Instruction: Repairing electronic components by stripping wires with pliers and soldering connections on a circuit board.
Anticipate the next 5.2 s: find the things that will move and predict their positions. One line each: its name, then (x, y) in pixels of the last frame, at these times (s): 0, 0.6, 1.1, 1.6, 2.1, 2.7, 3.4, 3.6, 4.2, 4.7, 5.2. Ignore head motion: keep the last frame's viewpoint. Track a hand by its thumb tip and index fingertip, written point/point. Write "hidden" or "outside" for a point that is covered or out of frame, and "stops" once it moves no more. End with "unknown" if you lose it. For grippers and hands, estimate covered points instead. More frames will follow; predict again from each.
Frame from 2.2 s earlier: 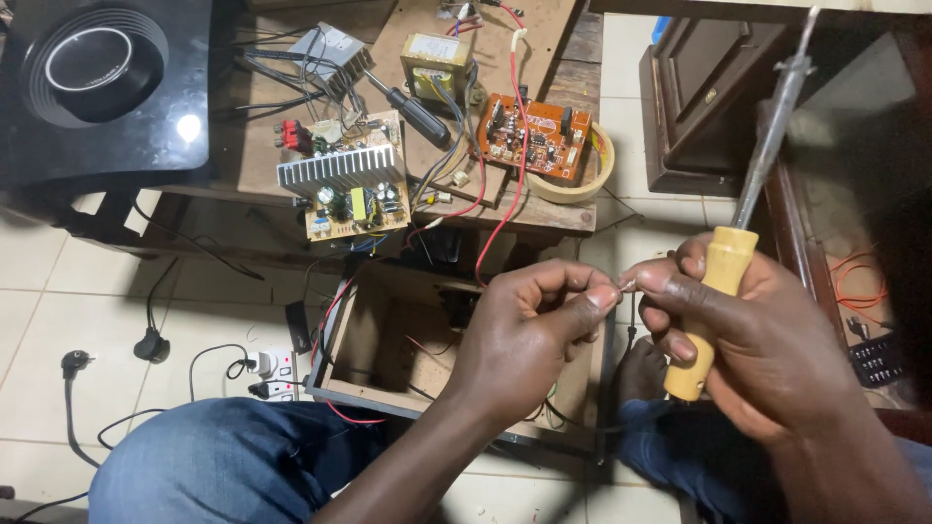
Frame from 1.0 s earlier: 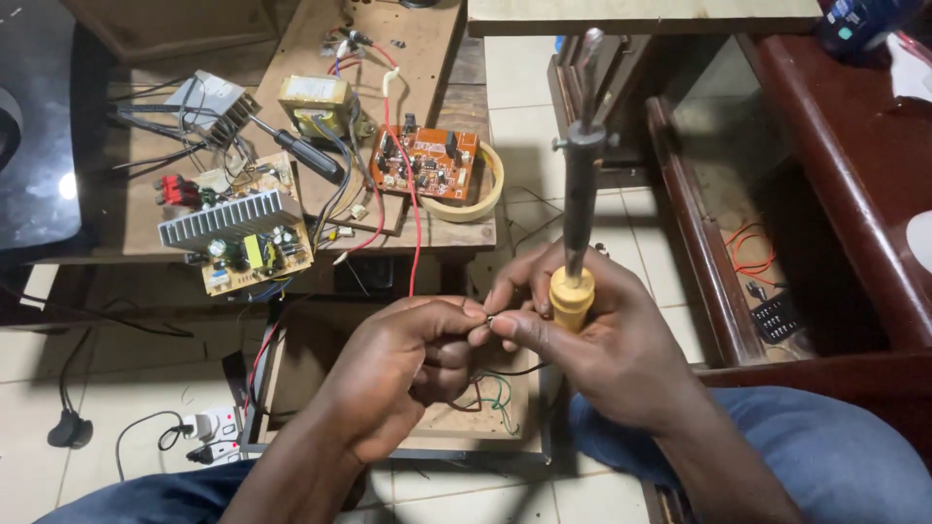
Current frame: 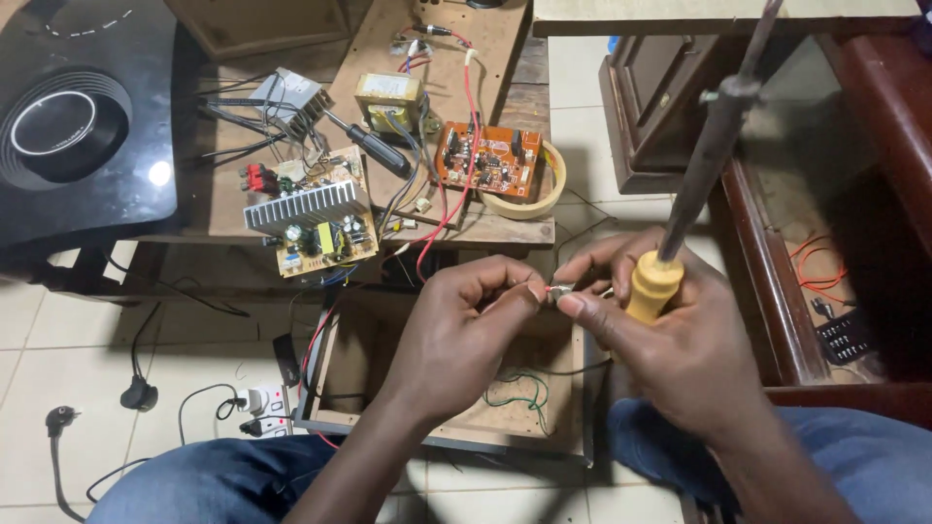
soldering iron with wooden handle: (661, 266) (648, 256) (658, 267) (655, 253) (656, 270) (626, 279) (650, 257) (650, 263) (639, 268) (712, 212) (829, 100)
red wire: (428, 245) (405, 244) (430, 245) (408, 248) (448, 248) (454, 241) (455, 237) (462, 238) (471, 239) (461, 225) (447, 230)
left hand: (537, 286)/(546, 308) (551, 294)/(553, 300) (541, 277)/(549, 297) (555, 295)/(562, 298) (540, 283)/(552, 290) (543, 291)/(545, 306) (534, 286)/(543, 297) (535, 290)/(542, 302) (536, 296)/(536, 304) (515, 280)/(525, 287) (505, 275)/(517, 285)
right hand: (569, 303)/(621, 295) (573, 293)/(611, 290) (569, 300)/(621, 293) (575, 289)/(620, 290) (569, 295)/(617, 296) (560, 293)/(596, 305) (567, 296)/(614, 289) (566, 296)/(614, 294) (561, 299)/(606, 298) (664, 248)/(674, 242) (800, 142)/(828, 122)

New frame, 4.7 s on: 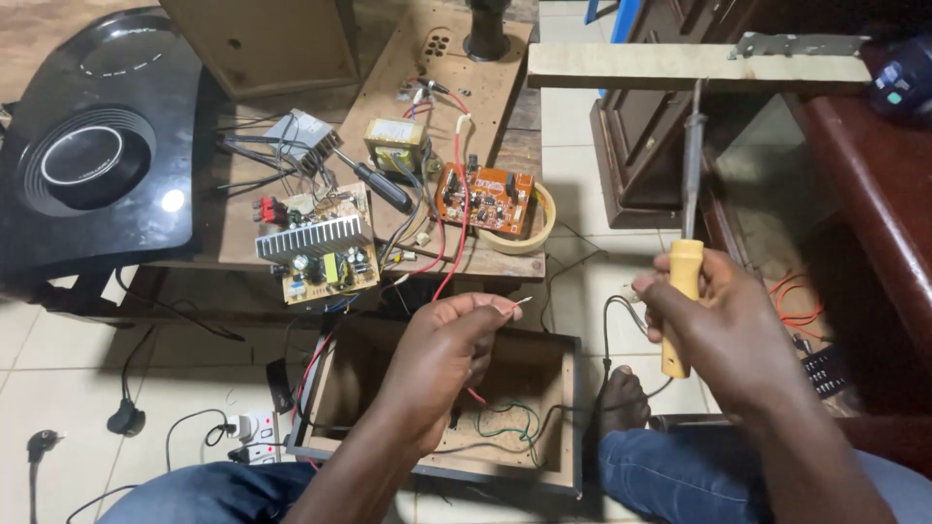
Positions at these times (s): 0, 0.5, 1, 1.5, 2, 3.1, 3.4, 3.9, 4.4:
soldering iron with wooden handle: (687, 253) (797, 149) (787, 130) (782, 128) (782, 126) (797, 118) (791, 119) (788, 112) (800, 106)
right hand: (644, 285)/(654, 279) (764, 192)/(790, 175) (759, 170)/(798, 147) (751, 170)/(795, 145) (755, 166)/(795, 143) (781, 163)/(805, 139) (774, 165)/(799, 142) (773, 156)/(799, 130) (798, 161)/(813, 116)

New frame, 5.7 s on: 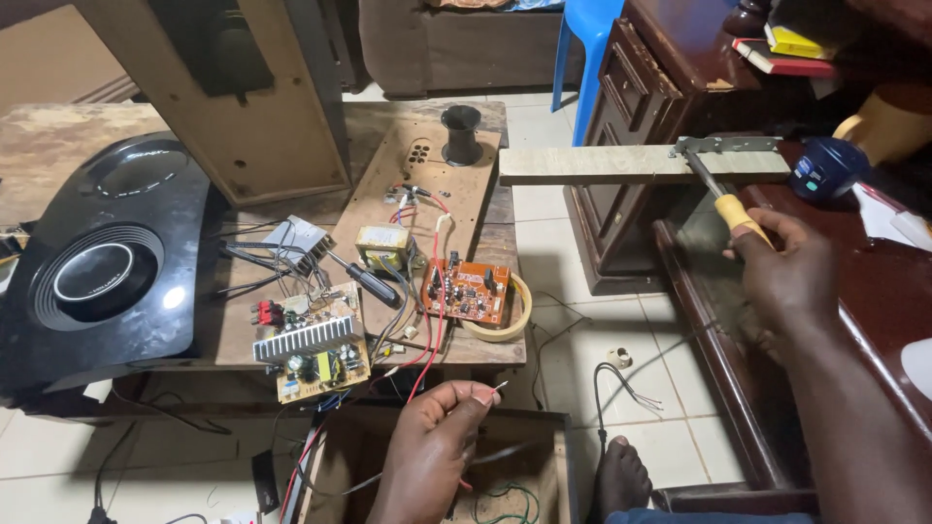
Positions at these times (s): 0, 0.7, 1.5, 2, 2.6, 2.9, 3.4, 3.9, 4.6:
soldering iron with wooden handle: (728, 205) (704, 210) stops
orange-handled pliers: hidden hidden outside (824, 466) (546, 400) (531, 412) (511, 402) (528, 410) (527, 413)
left hand: (485, 396)/(495, 405) (485, 397)/(494, 403) (497, 387)/(515, 386) (502, 390)/(512, 389) (481, 386)/(489, 377) (466, 401)/(474, 388) (473, 385)/(477, 375) (494, 391)/(501, 389) (491, 395)/(499, 402)
right hand: (738, 230)/(747, 214) (697, 251)/(728, 229) outside unknown

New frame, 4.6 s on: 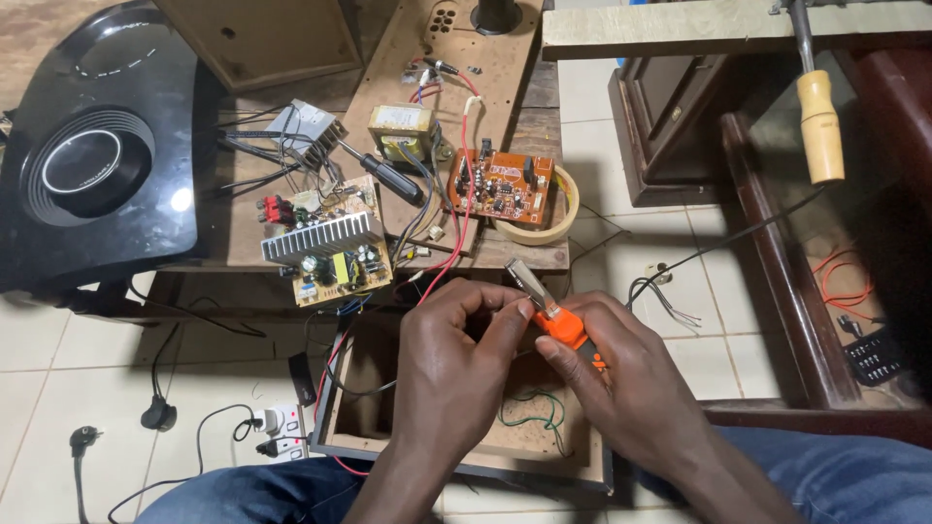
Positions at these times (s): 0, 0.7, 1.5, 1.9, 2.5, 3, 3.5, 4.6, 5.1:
red wire: (453, 258) (460, 258) (464, 266) (462, 268) (477, 266) (480, 261) (460, 229) (440, 253) (431, 256)
orange-handled pliers: (562, 325) (572, 331) (626, 289) (610, 308) (613, 291) (628, 286) (602, 314) (594, 302) (589, 312)
left hand: (522, 303)/(530, 311) (529, 305)/(536, 320) (551, 319)/(556, 321) (553, 324)/(557, 335) (567, 331)/(574, 332) (562, 326)/(566, 322) (493, 292)/(506, 281) (496, 304)/(509, 299) (488, 305)/(499, 308)
right hand: (546, 347)/(548, 322) (544, 345)/(589, 359) (578, 317)/(580, 293) (571, 328)/(577, 309) (588, 320)/(583, 309) (594, 313)/(597, 305) (596, 339)/(614, 329) (611, 316)/(607, 302) (600, 336)/(610, 323)

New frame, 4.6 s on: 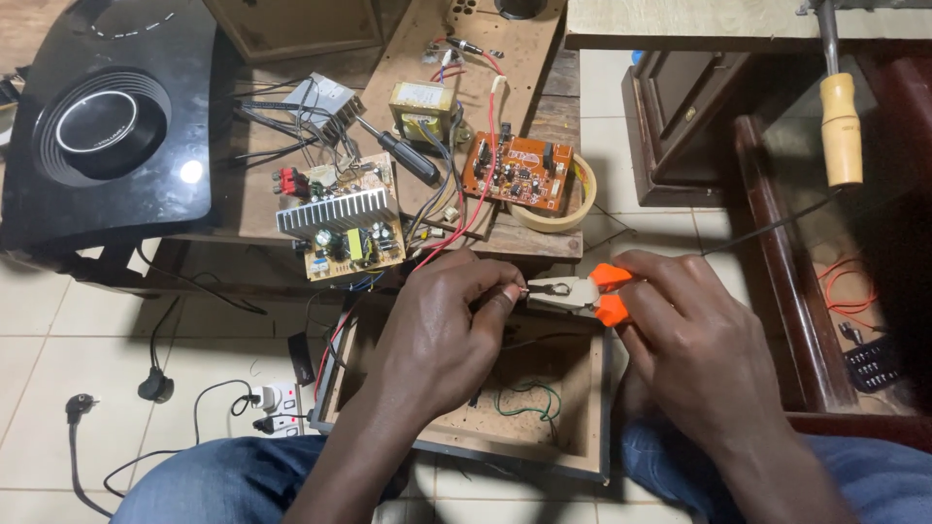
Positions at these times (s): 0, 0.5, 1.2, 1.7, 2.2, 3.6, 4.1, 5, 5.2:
orange-handled pliers: (606, 294) (599, 304) (633, 337) (608, 296) (609, 296) (612, 301) (611, 286) (602, 292) (597, 300)
left hand: (509, 291)/(521, 287) (501, 290)/(511, 294) (523, 287)/(538, 291) (514, 281)/(523, 293) (506, 282)/(517, 293) (505, 276)/(516, 279) (505, 277)/(516, 279) (496, 278)/(504, 292) (497, 276)/(501, 286)
right hand: (622, 309)/(619, 295) (610, 328)/(620, 315) (612, 371)/(623, 378) (597, 329)/(617, 307) (617, 313)/(621, 311) (606, 337)/(609, 308) (625, 305)/(626, 304) (616, 306)/(620, 301) (601, 322)/(616, 309)

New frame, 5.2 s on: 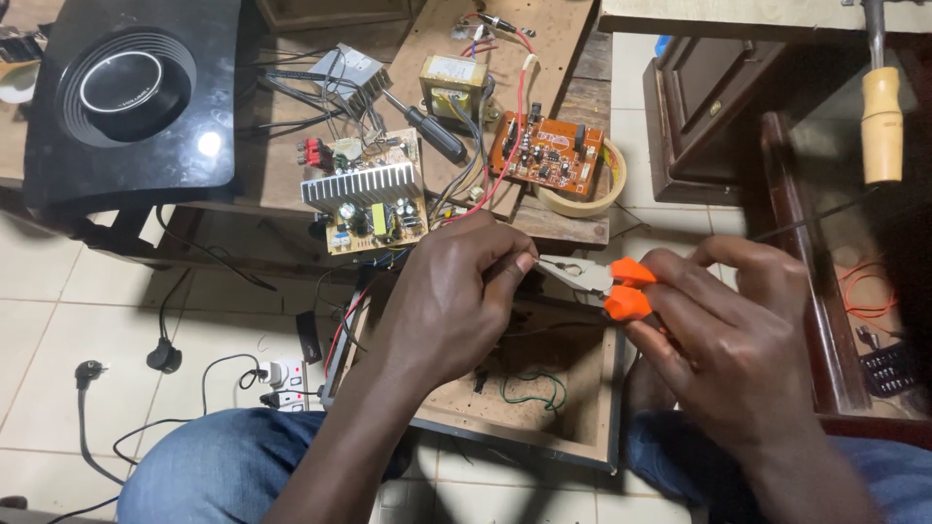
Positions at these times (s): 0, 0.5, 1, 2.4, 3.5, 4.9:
red wire: (478, 207) (468, 211) (484, 212) (454, 219) (477, 215) (491, 213)
orange-handled pliers: (625, 287) (649, 339) (659, 307) (634, 328) (638, 284) (653, 302)
left hand: (525, 257)/(528, 267) (557, 278)/(563, 277) (545, 261)/(554, 270) (538, 273)/(543, 278) (532, 262)/(540, 279) (542, 260)/(553, 272)
right hand: (628, 309)/(644, 297) (655, 354)/(646, 389) (642, 344)/(638, 323) (626, 347)/(672, 389) (626, 324)/(644, 297) (643, 333)/(643, 333)

